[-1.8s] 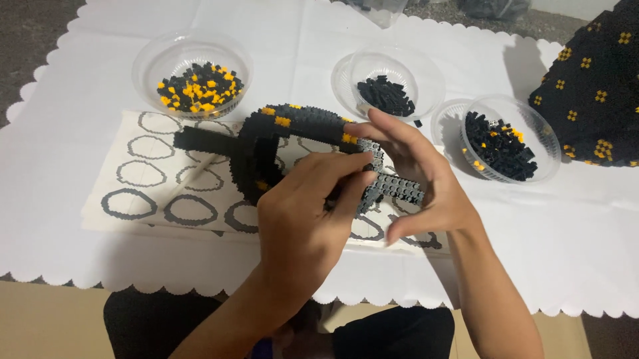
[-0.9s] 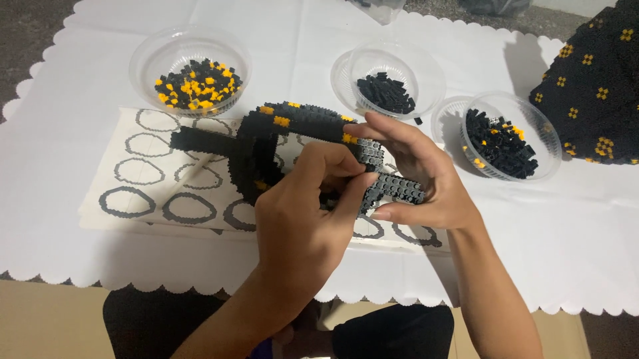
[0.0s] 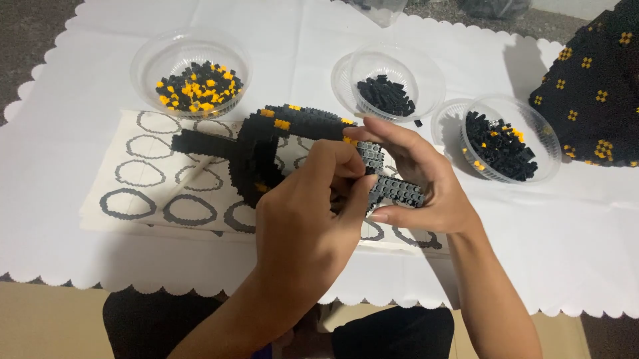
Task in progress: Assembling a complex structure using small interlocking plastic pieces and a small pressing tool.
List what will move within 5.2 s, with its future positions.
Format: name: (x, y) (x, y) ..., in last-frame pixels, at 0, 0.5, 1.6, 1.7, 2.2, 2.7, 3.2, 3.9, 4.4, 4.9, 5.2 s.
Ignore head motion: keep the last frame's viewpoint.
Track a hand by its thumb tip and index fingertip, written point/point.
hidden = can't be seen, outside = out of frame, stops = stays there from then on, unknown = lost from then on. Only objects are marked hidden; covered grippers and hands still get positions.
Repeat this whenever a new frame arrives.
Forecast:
black and yellow hollow brick model: (300, 157) (298, 157) (301, 152) (301, 155) (310, 152) (312, 153) (318, 152) (321, 152) (321, 154) stops
small white mallet: (194, 177) (194, 177) (194, 177) (194, 177) (194, 177) (194, 177) (194, 177) (194, 177) (194, 177) (113, 109) (362, 105)
left hand: (363, 175)/(355, 172) (359, 174)/(361, 173) (352, 182)/(366, 175) (343, 175)/(369, 169) (371, 146)/(375, 151) (365, 139)/(377, 143) (362, 135)/(380, 133) (374, 117)/(377, 127) (207, 136)/(200, 113) (97, 167)/(120, 150) (263, 117)/(310, 108)
right hand: (372, 212)/(370, 119) (370, 213)/(374, 123) (365, 211)/(372, 114) (365, 212)/(372, 114) (368, 206)/(378, 111) (369, 203)/(378, 112) (363, 197)/(367, 108) (366, 175)/(391, 95) (380, 162)/(385, 93) (372, 165)/(401, 84) (374, 164)/(406, 82)

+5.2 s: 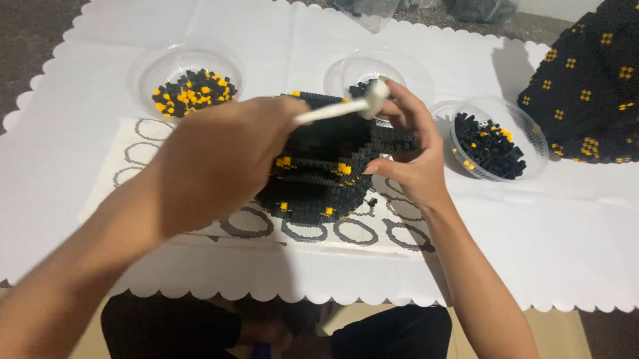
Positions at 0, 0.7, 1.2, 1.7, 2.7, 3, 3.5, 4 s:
small white mallet: (337, 109) (364, 67) (371, 76) (362, 98) (266, 53) (172, 156) (210, 169) (182, 196)
left hand: (252, 122)/(298, 112) (292, 107)/(321, 89) (287, 107)/(325, 99) (285, 109)/(321, 92) (202, 106)/(235, 60) (142, 189)/(153, 161) (209, 181)/(201, 148) (297, 190)/(263, 115)
right hand: (362, 165)/(391, 85) (417, 141)/(413, 85) (581, 76)/(537, 61) (595, 80)/(558, 70) (509, 77)/(495, 82) (491, 80)/(480, 82) (468, 91)/(464, 86) (430, 121)/(447, 93)

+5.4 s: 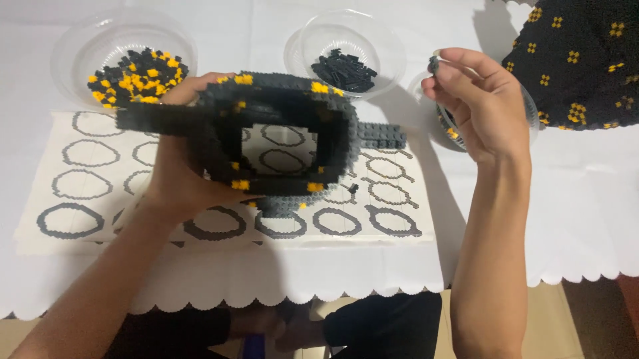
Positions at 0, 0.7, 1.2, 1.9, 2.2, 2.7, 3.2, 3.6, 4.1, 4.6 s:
black and yellow hollow brick model: (275, 142) (276, 151) (283, 151) (283, 148) (281, 148) (282, 155) stops
long black brick: (433, 67) (372, 140) (371, 146) (369, 138) (368, 145) (361, 162) stops
left hand: (264, 182)/(225, 82) (261, 193)/(221, 89) (264, 193)/(223, 88) (265, 187)/(224, 85) (264, 190)/(224, 86) (263, 199)/(216, 104) (263, 196)/(216, 103) (262, 194)/(213, 105) (263, 194)/(216, 103) (263, 192)/(218, 104)
right hand: (440, 72)/(440, 61) (387, 140)/(390, 127) (379, 151)/(388, 146) (372, 145)/(379, 137) (365, 150)/(383, 143) (361, 172)/(384, 157) (363, 166)/(383, 160) (366, 170)/(387, 176) (366, 172)/(390, 177) (371, 168)/(400, 180)

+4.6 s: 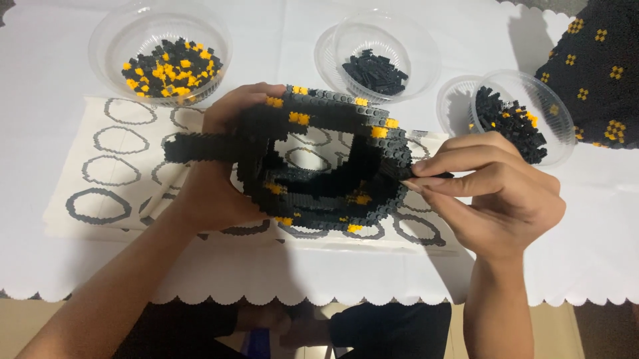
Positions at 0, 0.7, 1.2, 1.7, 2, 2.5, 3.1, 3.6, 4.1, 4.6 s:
small white mallet: (160, 195) (160, 195) (160, 195) (160, 195) (160, 195) (144, 176) (124, 151) (432, 104) (446, 101) (451, 109)
long black brick: (400, 173) (402, 169) (400, 165) (399, 157) hidden hidden hidden hidden hidden hidden
left hand: (295, 193)/(262, 101) (296, 194)/(262, 103) (295, 198)/(259, 99) (295, 197)/(260, 94) (296, 194)/(259, 82) (251, 203)/(228, 123) (113, 164)/(139, 134) (369, 109)/(406, 91) (392, 107)/(435, 93) (391, 108)/(420, 108)
right hand: (410, 177)/(442, 192) (407, 173)/(438, 188) (409, 170)/(449, 194) (405, 173)/(422, 155) (394, 189)/(404, 108) (495, 124)/(474, 72) (611, 73)/(547, 55) (421, 153)/(428, 104) (431, 168)/(441, 92) (604, 80)/(554, 48)

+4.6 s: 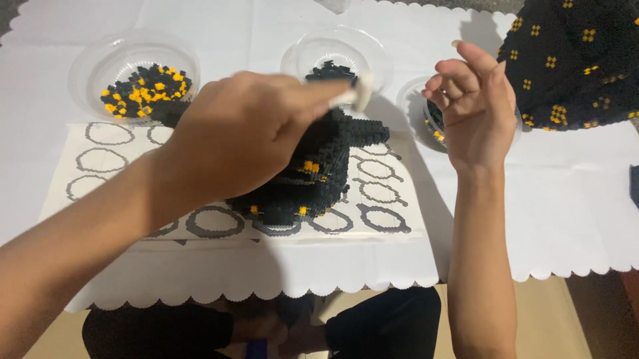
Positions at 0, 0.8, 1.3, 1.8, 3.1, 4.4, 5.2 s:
black and yellow hollow brick model: (285, 154) (285, 154) (285, 154) (285, 154) (277, 153) (271, 142) (270, 143)
small white mallet: (341, 98) (336, 105) (318, 85) (144, 176) (104, 197) stops
left hand: (312, 104)/(341, 103) (325, 96)/(346, 90) (296, 101)/(320, 83) (136, 189)/(146, 173) (249, 168)/(245, 136) (283, 176)/(257, 158) (277, 177)/(252, 158)
right hand: (498, 69)/(461, 47) (397, 125)/(391, 82) (354, 148)/(359, 102) (350, 145)/(356, 111) (332, 163)/(333, 98) (510, 54)/(489, 61) (463, 106)/(465, 92)

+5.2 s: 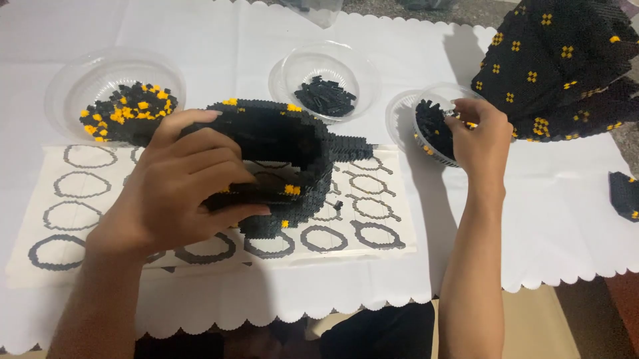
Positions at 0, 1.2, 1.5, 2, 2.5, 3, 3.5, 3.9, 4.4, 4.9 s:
black and yellow hollow brick model: (262, 167) (259, 168) (267, 175) (264, 178) (264, 178) stops
small black brick: hidden hidden hidden (414, 111) (397, 106) (354, 139) (349, 139) (350, 138) (346, 139) (345, 141)
left hand: (270, 203)/(243, 184) (273, 200)/(246, 184) (281, 209)/(256, 188) (281, 210)/(257, 186) (282, 209)/(257, 187) stops
right hand: (451, 119)/(452, 105) (435, 100)/(442, 83) (423, 104)/(435, 82) (421, 124)/(411, 110) (396, 109)/(403, 91) (358, 148)/(364, 112) (353, 150)/(353, 117) stops

